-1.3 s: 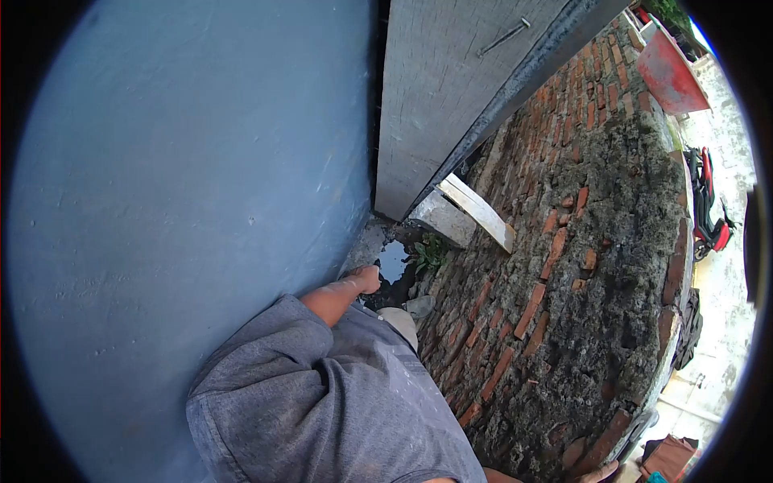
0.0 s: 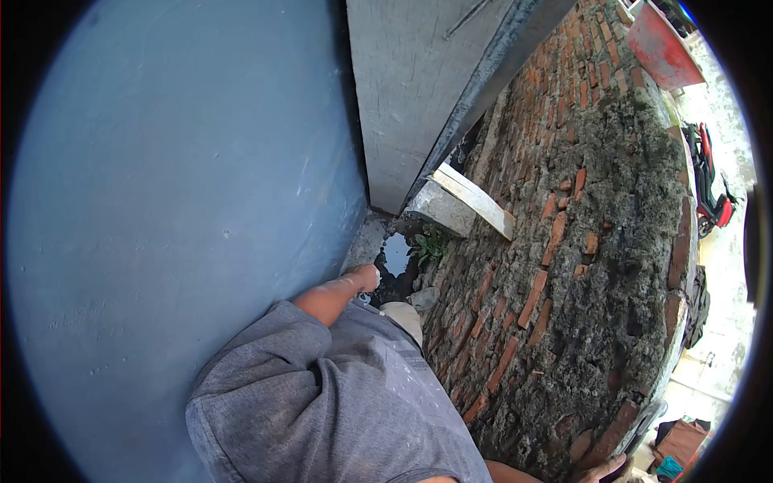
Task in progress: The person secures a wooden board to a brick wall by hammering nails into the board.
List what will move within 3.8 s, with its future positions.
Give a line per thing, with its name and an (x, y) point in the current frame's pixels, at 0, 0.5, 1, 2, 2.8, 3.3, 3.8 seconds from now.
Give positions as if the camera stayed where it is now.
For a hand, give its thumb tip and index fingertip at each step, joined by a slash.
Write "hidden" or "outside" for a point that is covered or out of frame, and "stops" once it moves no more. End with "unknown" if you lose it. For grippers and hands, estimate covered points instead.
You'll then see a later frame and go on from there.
right hand: (630, 451)/(632, 458) (633, 448)/(636, 453) (636, 447)/(637, 452) (626, 460)/(634, 460) stops

